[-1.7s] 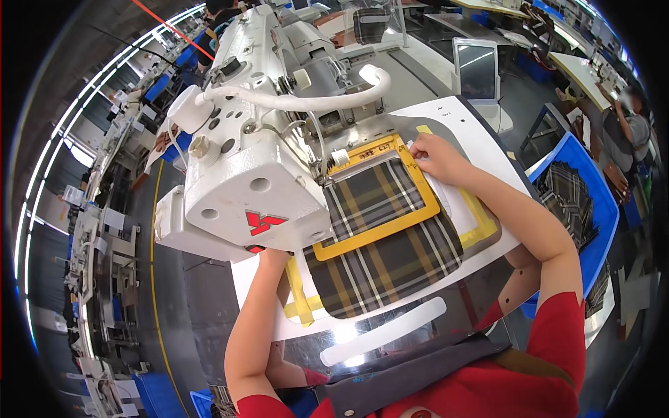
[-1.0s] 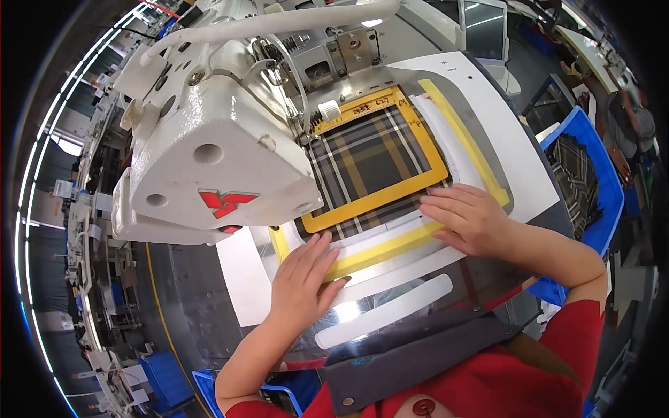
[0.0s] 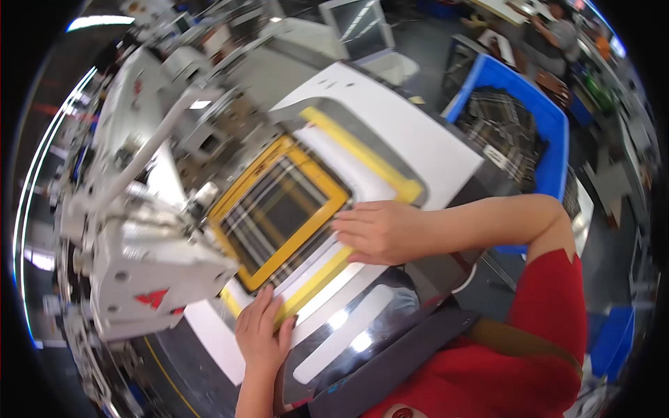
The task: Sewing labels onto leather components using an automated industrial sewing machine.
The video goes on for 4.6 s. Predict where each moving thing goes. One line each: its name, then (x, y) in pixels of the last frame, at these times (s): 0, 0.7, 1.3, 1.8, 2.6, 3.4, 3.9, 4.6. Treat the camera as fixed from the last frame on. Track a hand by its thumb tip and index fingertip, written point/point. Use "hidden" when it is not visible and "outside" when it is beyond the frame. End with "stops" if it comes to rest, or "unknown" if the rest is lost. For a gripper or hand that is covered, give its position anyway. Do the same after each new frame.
large plaid fabric panel: (278, 214) (325, 285) stops
plaid pocket piece with label: (497, 144) (490, 147) (384, 166) (266, 219) (267, 207) (261, 212) (263, 206) (268, 242)
left hand: (291, 317)/(278, 298) (279, 314)/(274, 297) (287, 310)/(280, 297) (228, 261)/(224, 249) (247, 252)/(232, 230) (246, 247)/(237, 226) (245, 247)/(239, 227) (244, 251)/(239, 233)
right hand: (354, 260)/(345, 236) (490, 144)/(498, 132) (428, 116)/(419, 108) (246, 196)/(247, 191) (287, 276)/(266, 269) (290, 265)/(272, 260) (287, 259)/(273, 255) (271, 239)/(256, 228)

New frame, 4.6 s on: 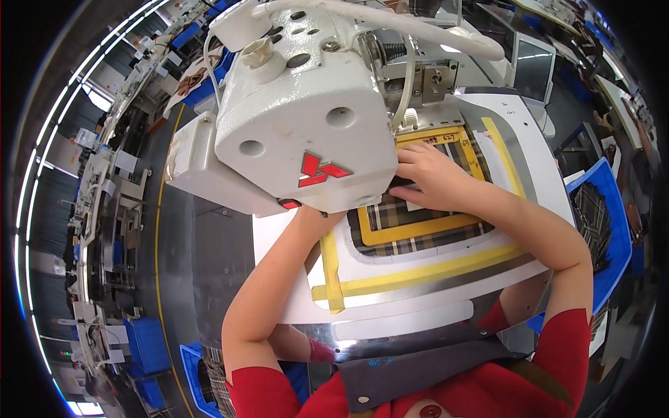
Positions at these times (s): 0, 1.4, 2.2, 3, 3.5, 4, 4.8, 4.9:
plaid pocket piece with label: (413, 193) (431, 222) (429, 224) (430, 225) (428, 224) (425, 226) (420, 227) (418, 227)
left hand: (351, 188)/(359, 169) (419, 253)/(419, 237) (421, 256)/(422, 254) (438, 242)/(441, 207) (415, 254)/(421, 220) (393, 258)/(396, 225) (387, 254)/(384, 223) (389, 253)/(383, 222)
right hand: (393, 193)/(385, 175) (477, 195)/(472, 175) (463, 190)/(465, 184) (470, 176)/(474, 170) (475, 198)/(471, 189) (476, 197)/(473, 190) (468, 204)/(467, 196) (466, 205)/(467, 197)

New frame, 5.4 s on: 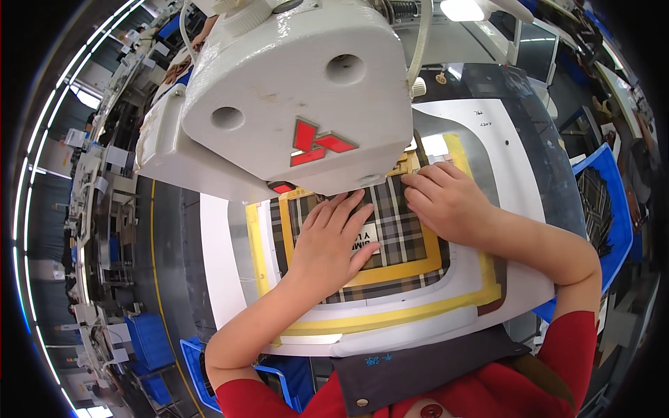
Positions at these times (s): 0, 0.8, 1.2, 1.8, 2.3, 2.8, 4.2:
plaid pocket piece with label: (361, 225) (344, 228) (347, 224) (343, 216) (339, 199) (319, 183) (306, 188)
white rounded strip: (410, 329) (410, 329) (410, 329) (410, 329) (410, 329) (410, 329) (379, 290)
left hand: (373, 244)/(368, 206) (392, 234)/(392, 192) (400, 246)/(394, 194) (388, 264)/(399, 244) (387, 253)/(393, 221) (382, 220)/(378, 190) (370, 311)/(385, 289)
right hand: (417, 205)/(413, 194) (429, 216)/(417, 203) (435, 264)/(420, 250) (430, 252)/(420, 241) (423, 232)/(413, 220) (420, 200)/(405, 185) (390, 194)/(394, 182)

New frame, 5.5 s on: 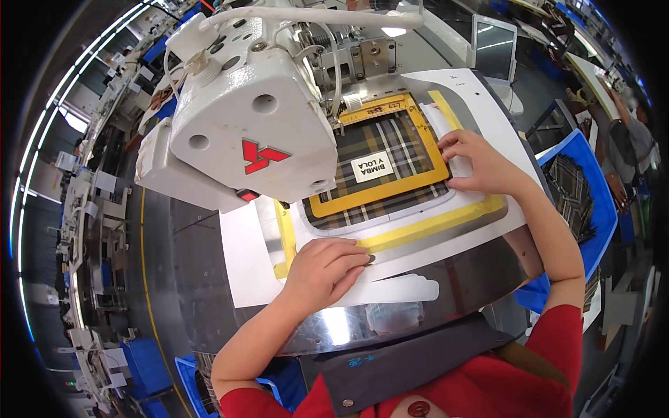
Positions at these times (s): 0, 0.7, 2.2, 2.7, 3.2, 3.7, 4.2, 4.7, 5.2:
large plaid fabric panel: (374, 165) (413, 190) hidden hidden hidden hidden hidden hidden hidden
plaid pocket piece with label: (371, 155) (435, 159) hidden hidden hidden hidden hidden hidden hidden
white rounded strip: hidden hidden hidden (360, 257) (359, 261) (380, 193) (356, 187) (380, 180) (376, 176)
left hand: (358, 267)/(365, 259) (410, 255)/(404, 190) (359, 296)/(353, 285) (356, 274)/(354, 260) (362, 267)/(348, 266) (347, 282)/(331, 274) (367, 244)/(351, 203) (358, 245)/(346, 203) (358, 245)/(352, 211)
right hand: (452, 177)/(448, 164) (497, 136)/(500, 135) (405, 283)/(397, 285) (382, 269)/(377, 254) (375, 261)/(380, 252) (377, 204)/(385, 204) (360, 188)/(372, 178) (412, 174)/(430, 164) (412, 148)/(421, 146)

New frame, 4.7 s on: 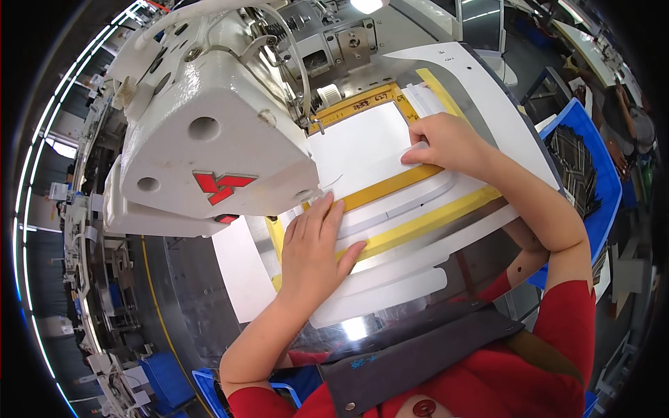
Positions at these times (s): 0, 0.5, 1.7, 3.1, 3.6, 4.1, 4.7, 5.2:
large plaid fabric panel: hidden hidden (233, 346) (265, 290) (275, 268) (346, 209) (375, 193) (364, 155)
left hand: (356, 244)/(338, 202) (355, 245)/(344, 211) (253, 337)/(239, 329) (249, 230)/(236, 217) (249, 198)/(243, 180) (256, 203)/(248, 185) (292, 189)/(283, 173) (266, 190)/(259, 178)
right hand: (406, 162)/(424, 149) (403, 134)/(412, 131) (384, 235)/(369, 226) (380, 291)/(352, 286) (331, 261)/(310, 252) (423, 213)/(406, 201) (410, 105)/(407, 95) (409, 73)/(408, 65)

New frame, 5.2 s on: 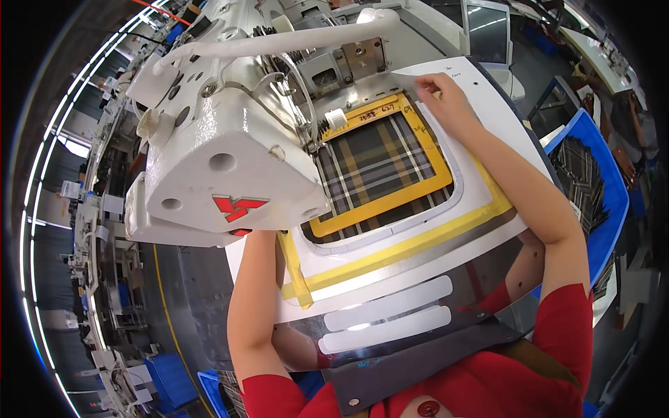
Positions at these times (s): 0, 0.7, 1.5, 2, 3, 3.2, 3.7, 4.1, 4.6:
plaid pocket piece with label: hidden hidden (585, 201) (575, 204) (568, 198) (571, 198) (577, 183) (585, 157) (392, 173)
left hand: (279, 200)/(272, 189) (352, 281)/(342, 248) (351, 282)/(344, 252) (328, 275)/(328, 251) (333, 274)/(332, 252) (332, 274)/(331, 252) (336, 275)/(334, 251) (339, 276)/(337, 252) (291, 234)/(289, 221)
right hand: (418, 90)/(417, 81) (445, 233)/(440, 208) (442, 237)/(442, 210) (570, 177)/(573, 168) (569, 191)/(570, 183) (577, 187)/(578, 185) (586, 174)/(586, 169) (609, 147)/(609, 140) (363, 137)/(359, 131)

